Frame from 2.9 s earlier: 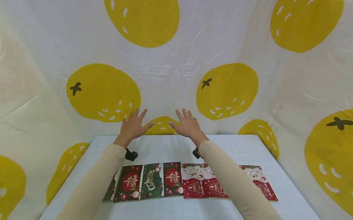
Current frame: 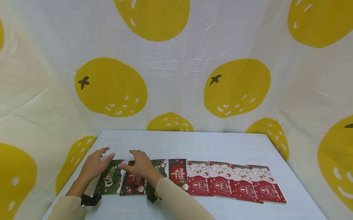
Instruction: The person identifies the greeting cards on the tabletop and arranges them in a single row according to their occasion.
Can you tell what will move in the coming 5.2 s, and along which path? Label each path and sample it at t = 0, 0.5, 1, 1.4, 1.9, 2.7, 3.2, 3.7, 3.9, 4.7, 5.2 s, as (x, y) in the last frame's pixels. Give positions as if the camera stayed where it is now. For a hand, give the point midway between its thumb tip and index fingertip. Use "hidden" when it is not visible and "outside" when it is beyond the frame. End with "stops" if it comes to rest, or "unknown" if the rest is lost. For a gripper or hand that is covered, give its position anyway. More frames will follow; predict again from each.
left hand: (109, 153) (104, 161) (104, 164) (104, 164) (106, 164) (106, 163) (103, 163) (98, 162) stops
right hand: (122, 160) (118, 166) (117, 168) (116, 169) (116, 170) (116, 171) (116, 171) (117, 170) (117, 168) (116, 166) (117, 163)

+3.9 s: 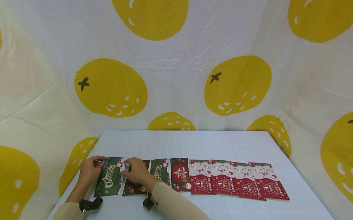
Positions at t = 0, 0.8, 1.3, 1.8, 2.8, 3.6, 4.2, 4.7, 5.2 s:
green Christmas card: (109, 176) (110, 176) (110, 176) (113, 172) (124, 156) (122, 150) (122, 149) (123, 140) (126, 139)
left hand: (100, 163) (101, 162) (102, 163) (103, 162) (109, 166) (106, 162) (106, 160) (107, 151) (110, 148)
right hand: (119, 169) (118, 166) (119, 164) (121, 160) (134, 146) (127, 158) (125, 161) (127, 152) (130, 149)

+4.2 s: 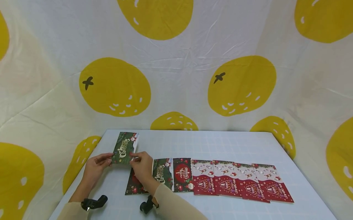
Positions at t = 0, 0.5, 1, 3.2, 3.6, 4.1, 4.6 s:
green Christmas card: (125, 148) (126, 139) (129, 138) (130, 143) stops
left hand: (109, 158) (110, 149) (113, 147) (117, 152) stops
right hand: (128, 160) (130, 151) (133, 148) unknown

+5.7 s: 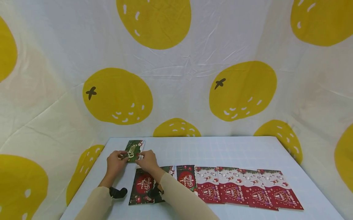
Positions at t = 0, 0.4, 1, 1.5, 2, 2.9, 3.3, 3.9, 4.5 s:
green Christmas card: (167, 175) (167, 175) (167, 175) (167, 175) (167, 175) (163, 181) stops
left hand: (124, 157) (134, 156) (152, 161) (160, 167) (161, 172) stops
right hand: (137, 159) (146, 156) (162, 163) (168, 167) (171, 170) stops

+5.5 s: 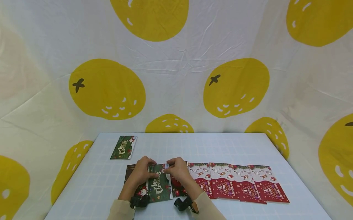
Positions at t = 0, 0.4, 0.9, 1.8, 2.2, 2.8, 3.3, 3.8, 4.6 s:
green Christmas card: (160, 182) (160, 182) (160, 182) (162, 176) (162, 175) (160, 174) (160, 172) (167, 163) (168, 157)
left hand: (155, 172) (156, 171) (157, 171) (153, 161) (153, 162) (151, 160) (152, 158) (156, 163) (155, 163)
right hand: (164, 168) (164, 169) (165, 167) (169, 160) (170, 159) (168, 159) (170, 158) (178, 152) (179, 151)

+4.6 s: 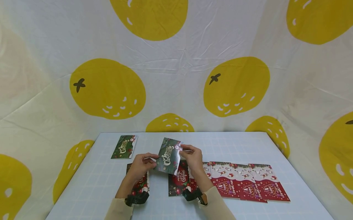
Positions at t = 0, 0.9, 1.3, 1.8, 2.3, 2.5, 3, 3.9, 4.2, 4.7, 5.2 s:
green Christmas card: (169, 156) (161, 151) (160, 151) (160, 151) (158, 151) (155, 148) (147, 145) (142, 145) stops
left hand: (156, 162) (149, 158) (148, 158) (148, 159) (146, 158) (143, 156) (135, 152) (131, 152) stops
right hand: (180, 150) (168, 158) (167, 159) (167, 160) (164, 159) (162, 157) (153, 153) (148, 152) stops

